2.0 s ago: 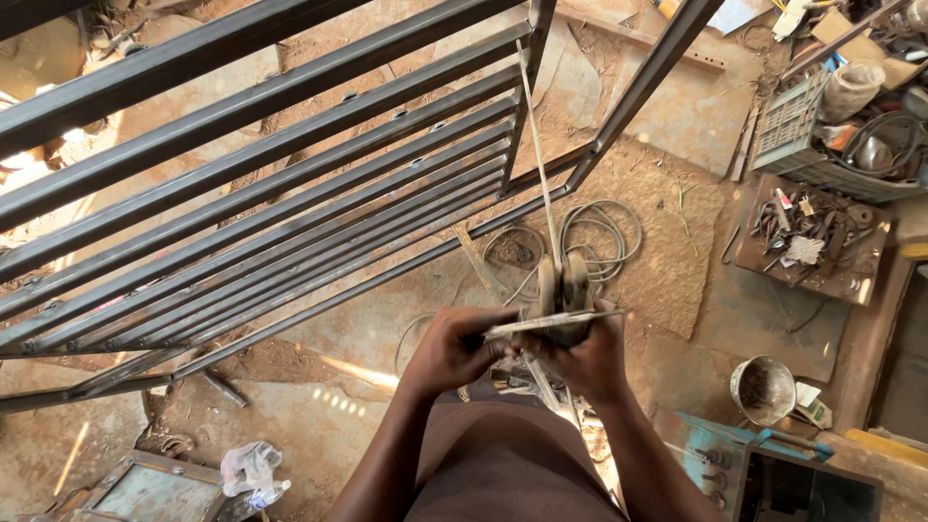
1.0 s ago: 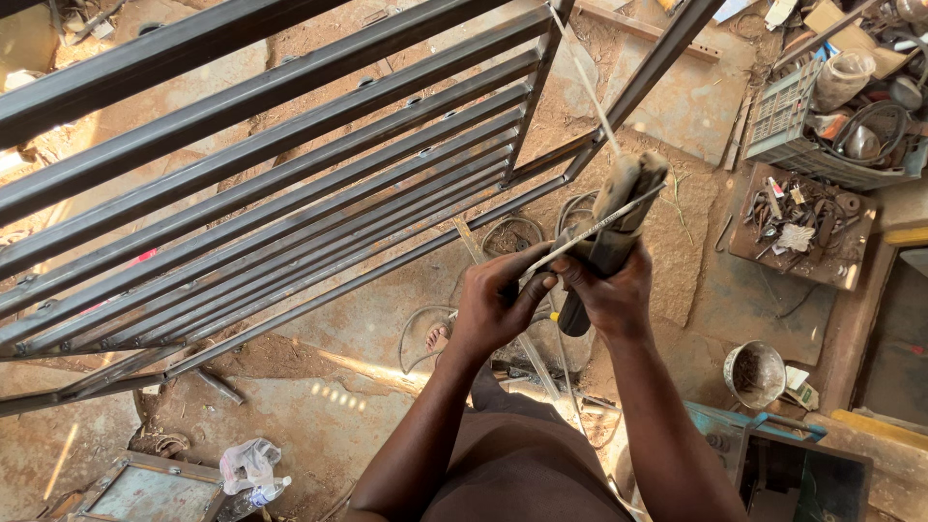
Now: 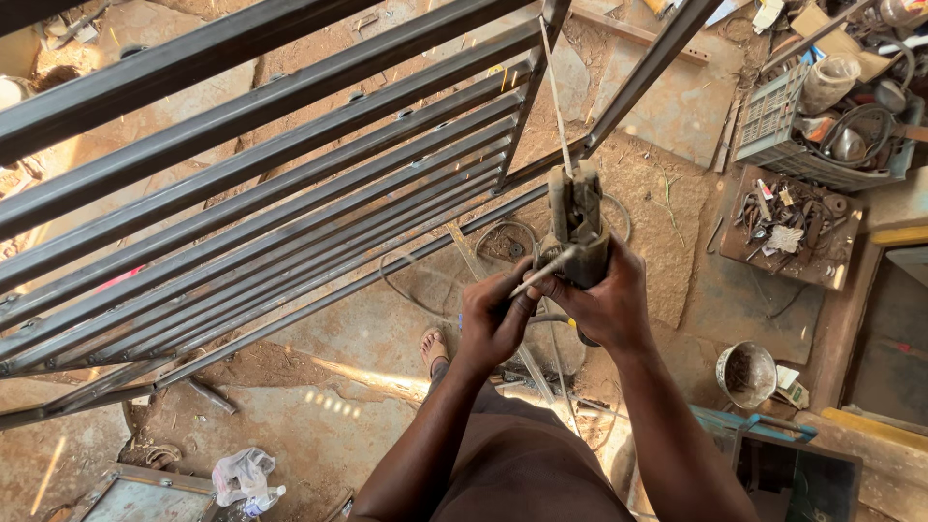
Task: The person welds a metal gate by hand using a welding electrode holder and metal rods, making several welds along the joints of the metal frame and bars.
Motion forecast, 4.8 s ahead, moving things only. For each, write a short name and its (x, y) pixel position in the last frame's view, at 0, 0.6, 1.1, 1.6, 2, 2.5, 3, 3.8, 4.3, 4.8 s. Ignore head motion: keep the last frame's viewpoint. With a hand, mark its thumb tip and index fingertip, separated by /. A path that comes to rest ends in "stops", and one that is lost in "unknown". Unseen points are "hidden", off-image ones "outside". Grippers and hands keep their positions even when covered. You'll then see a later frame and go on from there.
welding electrode holder with electrode: (580, 232) (613, 251) (586, 245) (601, 245) (630, 248) (555, 244) (568, 239) (582, 236) (591, 237) (598, 235)
bunch of spare welding rods: (542, 271) (605, 290) (584, 275) (590, 277) (587, 296) (559, 277) (565, 271) (576, 271) (585, 280) (588, 279)
left hand: (538, 288)/(534, 255) (560, 297)/(555, 264) (551, 291)/(546, 259) (551, 291)/(547, 259) (569, 304)/(569, 265) (533, 293)/(534, 286) (537, 292)/(536, 284) (548, 290)/(543, 262) (554, 296)/(548, 269) (558, 297)/(550, 267)
right hand: (536, 277)/(561, 247) (562, 290)/(582, 264) (544, 286)/(565, 256) (549, 284)/(572, 255) (586, 268)/(601, 250) (523, 281)/(544, 245) (533, 277)/(548, 251) (540, 275)/(558, 251) (547, 284)/(566, 259) (552, 285)/(569, 263)

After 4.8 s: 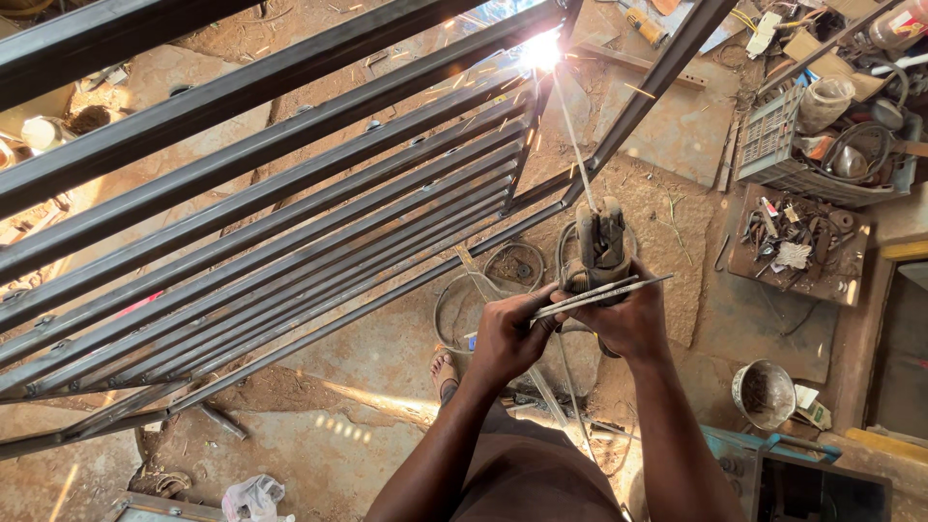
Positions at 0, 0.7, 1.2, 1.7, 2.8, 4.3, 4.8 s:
welding electrode holder with electrode: (605, 251) (602, 249) (598, 245) (600, 244) (568, 248) (572, 241) (573, 242)
bunch of spare welding rods: (596, 294) (594, 288) (592, 284) (587, 285) (564, 273) (567, 267) (568, 267)
left hand: (566, 312)/(558, 283) (566, 307)/(558, 279) (566, 306)/(555, 276) (560, 304)/(551, 272) (545, 296)/(543, 275) stops
right hand: (560, 300)/(577, 279) (555, 295)/(567, 282) (554, 290)/(574, 268) (553, 293)/(568, 267) (537, 285)/(554, 263) stops

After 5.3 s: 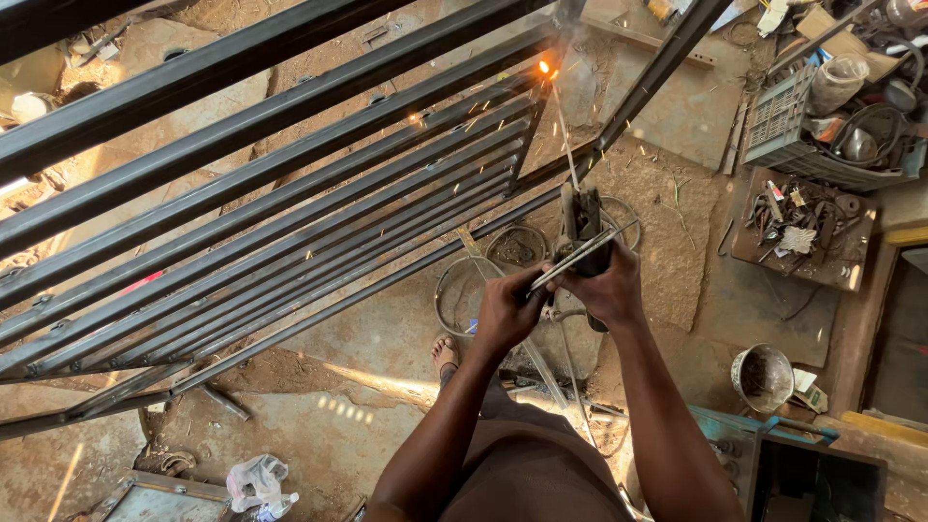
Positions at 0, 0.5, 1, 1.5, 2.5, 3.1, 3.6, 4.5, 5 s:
welding electrode holder with electrode: (586, 232) (579, 230) (580, 231) (571, 262) (554, 239) stops
bunch of spare welding rods: (577, 257) (572, 261) (572, 262) (572, 291) (551, 260) stops
left hand: (555, 281)/(555, 267) (559, 280)/(555, 261) (558, 283)/(553, 260) (553, 311)/(550, 285) (539, 283)/(538, 285) (540, 282)/(541, 275) (540, 281)/(542, 279) (541, 281)/(541, 274) (540, 283)/(540, 270)
right hand: (549, 270)/(569, 250) (544, 270)/(561, 246) (545, 275)/(566, 250) (548, 302)/(562, 273) (534, 276)/(553, 251) stops

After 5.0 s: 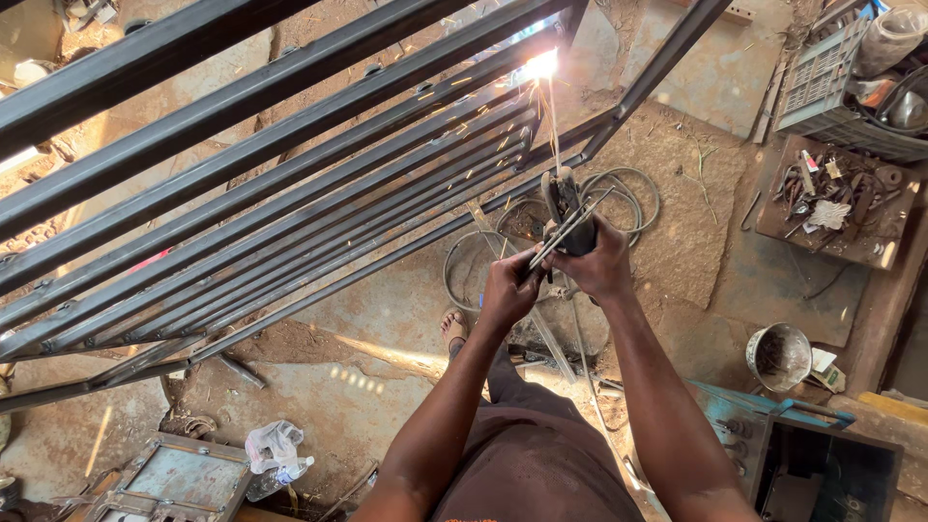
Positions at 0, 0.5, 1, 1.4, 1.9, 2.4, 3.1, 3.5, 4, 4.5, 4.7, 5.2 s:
welding electrode holder with electrode: (568, 215) (567, 234) (551, 221) (548, 216) (549, 215) (551, 217) (554, 217) (562, 214) (550, 221) (529, 221) stops
bunch of spare welding rods: (563, 236) (563, 253) (549, 241) (547, 236) (547, 235) (547, 235) (549, 233) (557, 232) (545, 238) (529, 243) stops
left hand: (549, 261)/(548, 248) (549, 280)/(544, 262) (536, 270)/(537, 268) (532, 266)/(535, 255) (529, 270)/(534, 260) (532, 268)/(534, 253) (536, 263)/(536, 251) (543, 264)/(539, 249) (531, 271)/(528, 257) (516, 265)/(516, 257) (515, 261)/(515, 250) (517, 266)/(515, 249)
right hand: (541, 251)/(561, 224) (545, 274)/(563, 245) (529, 254)/(549, 231) (529, 250)/(546, 223) (527, 253)/(547, 224) (529, 252)/(550, 227) (529, 251)/(548, 229) (537, 251)/(556, 223) (528, 256)/(544, 230) (509, 250)/(527, 223) stops

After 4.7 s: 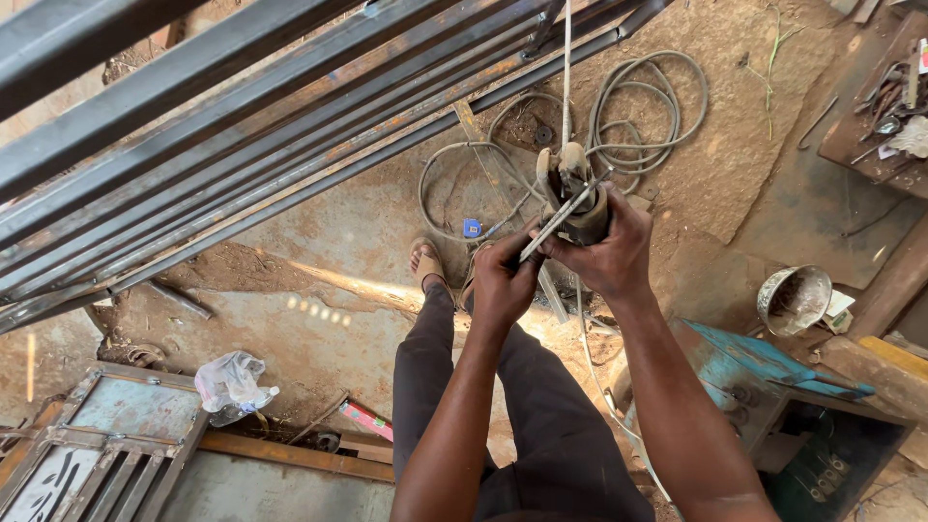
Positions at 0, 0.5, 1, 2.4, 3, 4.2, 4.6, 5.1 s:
welding electrode holder with electrode: (576, 196) (580, 205) (585, 209) (582, 208) (592, 231) (572, 195) (579, 190) (582, 191)
bunch of spare welding rods: (560, 219) (564, 229) (569, 233) (568, 237) (573, 262) (555, 219) (562, 214) (564, 214)
left hand: (543, 245)/(543, 229) (546, 255)/(544, 228) (545, 261)/(545, 243) (548, 263)/(547, 233) (548, 275)/(551, 244) (550, 245)/(550, 236) stops
right hand: (536, 237)/(571, 200) (541, 246)/(575, 204) (540, 252)/(576, 206) (535, 255)/(569, 213) (549, 270)/(582, 224) (540, 233)/(571, 196) (544, 229)/(574, 193) (548, 233)/(575, 195)

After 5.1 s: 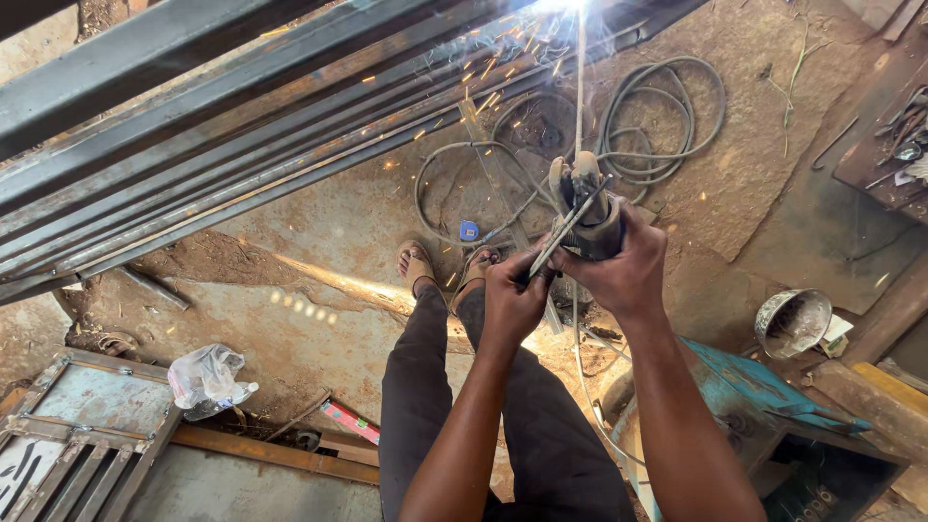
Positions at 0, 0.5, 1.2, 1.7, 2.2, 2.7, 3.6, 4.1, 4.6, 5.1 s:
welding electrode holder with electrode: (587, 207) (587, 208) (590, 204) (595, 198) (574, 236) (563, 216) (569, 187) stops
bunch of spare welding rods: (566, 228) (567, 228) (568, 227) (574, 221) (558, 262) (546, 240) (553, 211) stops
left hand: (554, 261)/(554, 248) (555, 261)/(555, 241) (557, 261)/(559, 248) (556, 256)/(557, 234) (555, 277)/(554, 257) (548, 255)/(543, 233) (550, 234)/(547, 221) (551, 234)/(551, 229) (553, 237)/(552, 232) (553, 233)/(550, 222)
right hand: (549, 249)/(579, 211) (550, 251)/(582, 212) (550, 245)/(581, 207) (551, 245)/(582, 203) (553, 263)/(575, 226) (539, 244)/(564, 206) (541, 221)/(566, 189) stops

